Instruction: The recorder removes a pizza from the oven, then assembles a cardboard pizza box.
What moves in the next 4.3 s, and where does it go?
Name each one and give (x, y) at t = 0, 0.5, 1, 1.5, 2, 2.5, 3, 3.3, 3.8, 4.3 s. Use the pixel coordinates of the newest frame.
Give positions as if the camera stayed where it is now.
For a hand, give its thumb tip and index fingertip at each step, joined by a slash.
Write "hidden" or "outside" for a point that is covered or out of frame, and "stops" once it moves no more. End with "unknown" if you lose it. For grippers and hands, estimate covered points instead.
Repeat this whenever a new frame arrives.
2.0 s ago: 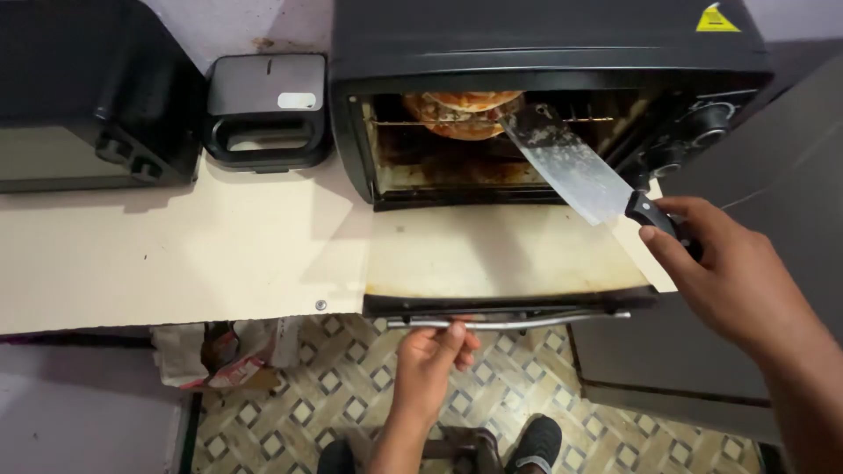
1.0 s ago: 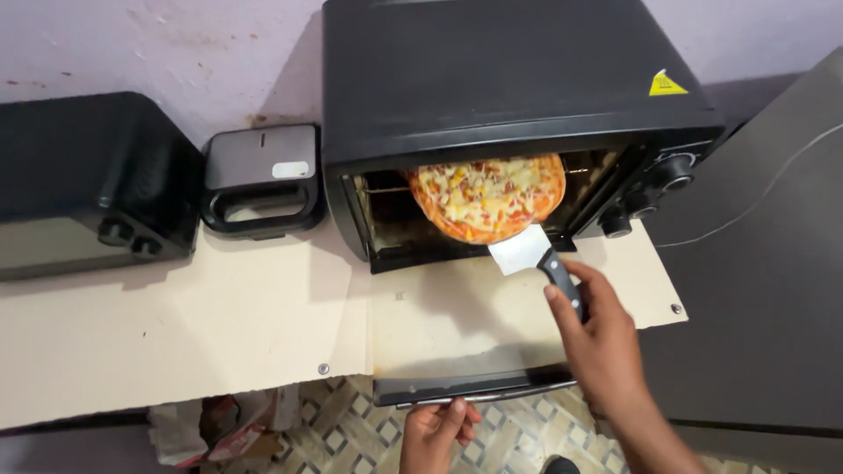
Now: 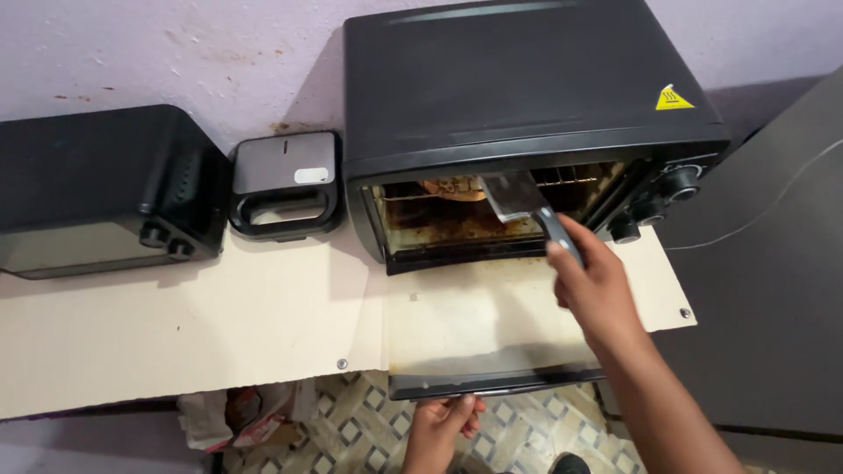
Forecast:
steel cleaver with black handle: (519, 198) (588, 271) (582, 248) (497, 182) (554, 263) (600, 401) (683, 402) (601, 282) (500, 204) (565, 285)
small cheese and corn pizza: hidden hidden hidden hidden (513, 209) (539, 326) (503, 319) stops
small cheese and vegetable pizza: (456, 186) (456, 186) (456, 186) (456, 186) (456, 186) (456, 186) (456, 186) (456, 186) (456, 186) (504, 223)
left hand: (468, 394)/(476, 406) (468, 397)/(477, 403) (466, 401)/(475, 405) (468, 403)/(475, 404) (473, 407)/(479, 406) (477, 409)/(484, 408) (477, 410)/(485, 402) (472, 413)/(478, 407) outside/(510, 473) (449, 320)/(454, 305)
right hand: (550, 249)/(552, 221) (644, 327)/(649, 304) (645, 302)/(644, 280) (528, 220)/(529, 198) (594, 301)/(591, 275) (649, 438)/(650, 408) (764, 466)/(771, 435) (662, 341)/(663, 316) (532, 230)/(541, 213) (612, 333)/(609, 309)

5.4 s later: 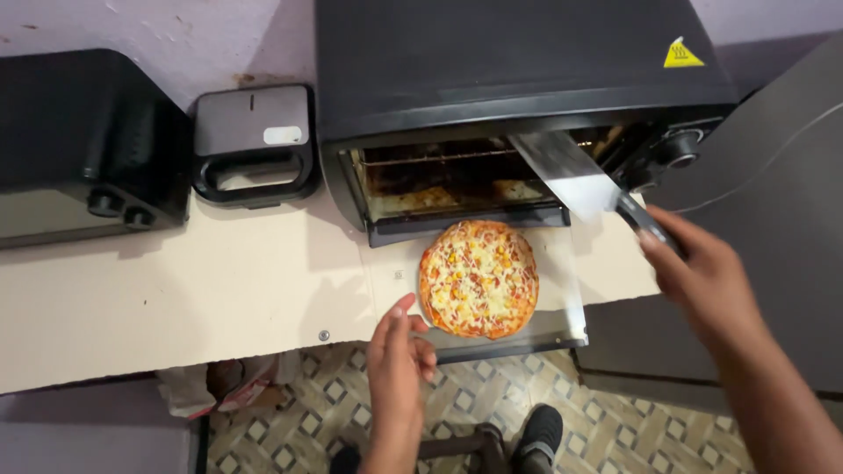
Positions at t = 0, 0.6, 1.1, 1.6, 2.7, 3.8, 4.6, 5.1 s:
steel cleaver with black handle: (587, 192) (529, 321) (568, 275) (469, 222) (630, 317) hidden hidden hidden
glass oven door with silver handle: (474, 295) (474, 295) (474, 295) (478, 291) (483, 153) stops
small cheese and corn pizza: (478, 279) (476, 282) (498, 223) (442, 142) hidden hidden hidden hidden
brown plastic stool: (458, 450) (458, 450) (458, 450) (458, 450) (458, 450) (458, 450) outside outside
left hand: (398, 313)/(413, 300) (404, 301)/(419, 302) (459, 365)/(468, 364) (449, 357)/(452, 344) (422, 265)/(433, 262) outside outside outside
right hand: (640, 241)/(644, 215) (565, 352)/(566, 323) (577, 308)/(578, 282) (496, 289)/(498, 257) (665, 421)/(667, 389) outside outside (412, 469)/(419, 426)

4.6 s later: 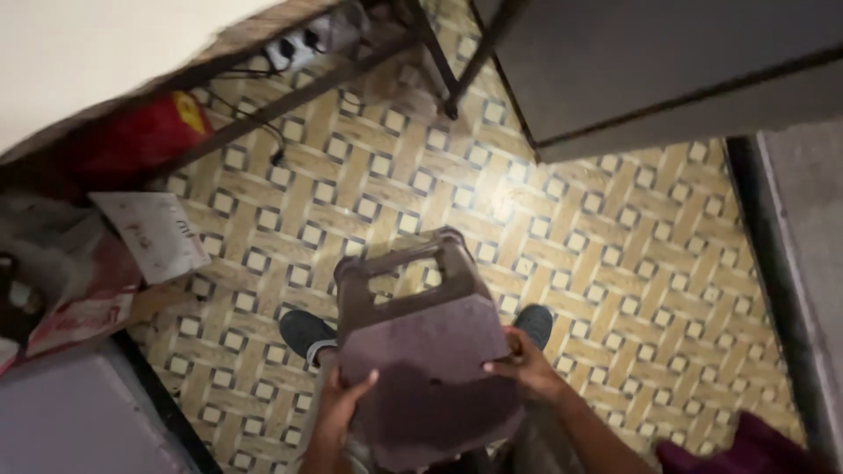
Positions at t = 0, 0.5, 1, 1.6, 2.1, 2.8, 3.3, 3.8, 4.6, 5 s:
brown plastic stool: (428, 375) (314, 355) outside outside outside (1, 432) hidden hidden hidden hidden
left hand: (374, 376)/(352, 358) (259, 392)/(227, 372) outside outside outside (73, 330)/(82, 325) (315, 230)/(298, 179) (750, 130)/(714, 141) outside outside
right hand: (490, 363)/(501, 328) (362, 270)/(361, 231) outside outside outside (95, 264)/(82, 210) (646, 167)/(707, 139) outside outside outside

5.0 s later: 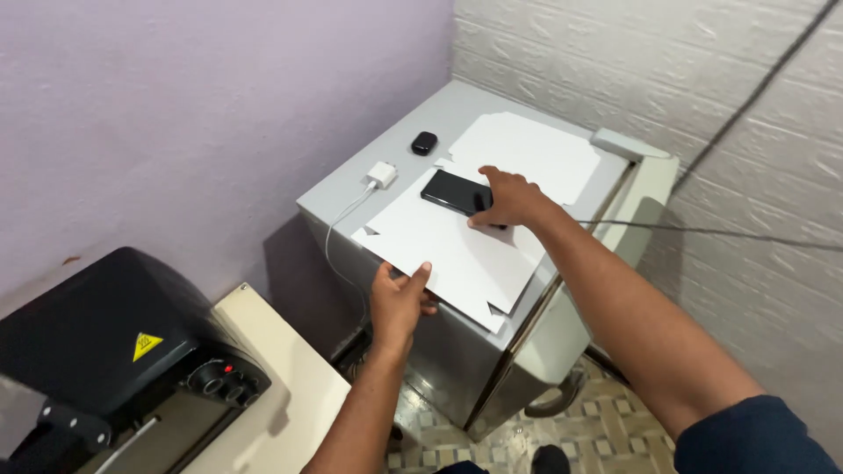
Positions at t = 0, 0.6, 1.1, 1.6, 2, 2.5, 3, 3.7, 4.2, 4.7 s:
black smartphone: (461, 196) (537, 131) (556, 125) (549, 127) stops
flat white cardboard pizza box: (481, 213) (464, 239) (479, 233) (464, 232) (469, 228) (446, 232) (433, 243) (495, 215) (421, 258) (415, 252)
left hand: (425, 267)/(401, 261) (372, 330)/(350, 315) (458, 253)/(428, 232) (484, 235)/(449, 215) (483, 236)/(448, 214) (484, 233)/(447, 208) (484, 237)/(444, 212) (477, 234)/(447, 210) (480, 225)/(447, 196) (454, 229)/(416, 197)
right hand: (473, 230)/(484, 172) (537, 155)/(549, 112) (545, 153)/(554, 129) (526, 175)/(543, 158) (530, 155)/(544, 141) (466, 200)/(444, 207) (424, 221)/(424, 184) (554, 186)/(525, 210) (473, 267)/(452, 232) (427, 241)/(422, 204)

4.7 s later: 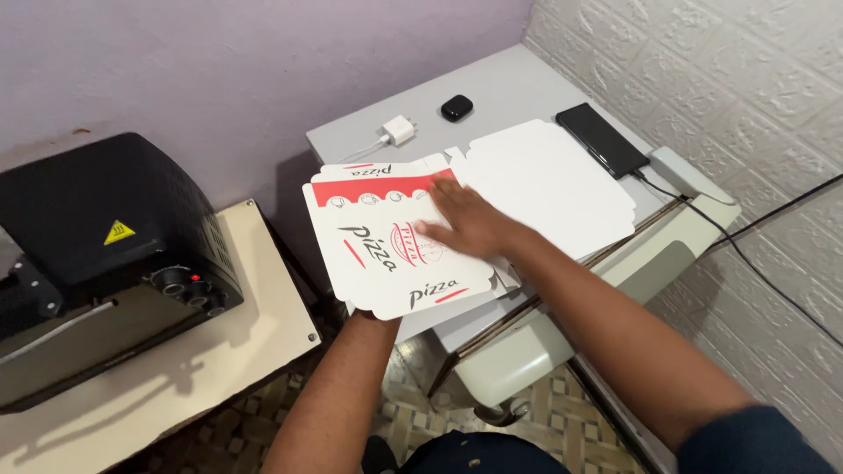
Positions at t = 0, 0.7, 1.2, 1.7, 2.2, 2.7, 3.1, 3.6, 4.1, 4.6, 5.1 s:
flat white cardboard pizza box: (399, 237) (510, 194) (492, 229) (496, 233) (486, 232) (486, 231) (481, 227) (491, 225) (498, 227) (486, 231) (487, 228)
left hand: (454, 224)/(425, 177) (354, 232)/(289, 221) (362, 245)/(349, 217) (392, 242)/(361, 228) (359, 250)/(347, 216) (371, 270)/(351, 229) (415, 296)/(400, 299) (420, 306)/(400, 265) (477, 285)/(464, 274) (456, 301)/(443, 291) (456, 304)/(444, 292)
right hand: (420, 228)/(434, 186) (590, 211)/(561, 218) (624, 223)/(717, 208) (368, 225)/(356, 211) (380, 245)/(370, 202) (458, 295)/(448, 280) (464, 283)/(462, 271) (431, 303)/(459, 245) (573, 184)/(581, 175) (582, 171)/(616, 144) (583, 173)/(630, 125)

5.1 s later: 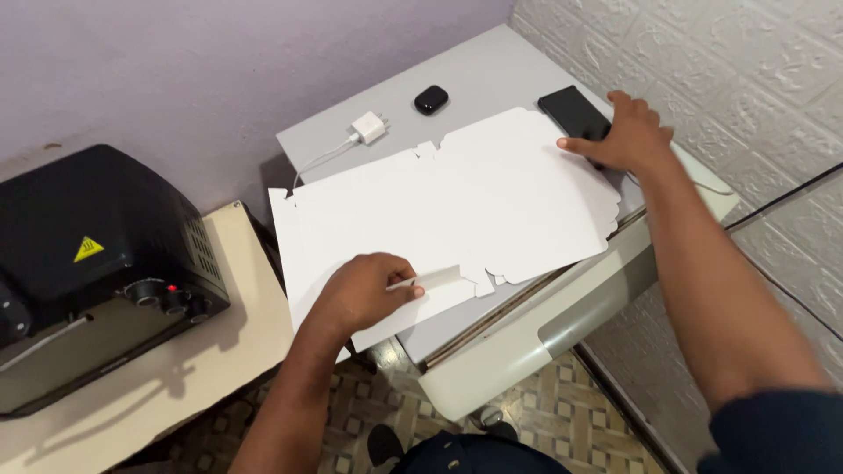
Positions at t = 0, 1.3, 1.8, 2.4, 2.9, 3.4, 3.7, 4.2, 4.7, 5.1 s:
black smartphone: (580, 121) (567, 140) stops
flat white cardboard pizza box: (448, 213) (372, 239) (378, 227) (377, 227) (373, 236) (376, 228) (376, 227) (380, 239) (414, 239) (418, 242)
left hand: (417, 291)/(408, 280) (411, 334)/(396, 290) (432, 271)/(414, 278) (419, 275)/(409, 265) (385, 307)/(392, 269) (397, 286)/(389, 282) (400, 284)/(388, 265) (422, 250)/(404, 233) (426, 179)/(400, 164) (415, 194)/(406, 176)
right hand: (562, 151)/(613, 98) (459, 299)/(446, 276) (465, 255)/(476, 238) (508, 245)/(554, 187) (425, 281)/(401, 238) (431, 273)/(422, 259) (433, 276)/(425, 261) (472, 271)/(466, 257) (496, 299)/(480, 295) (471, 275)/(462, 238)

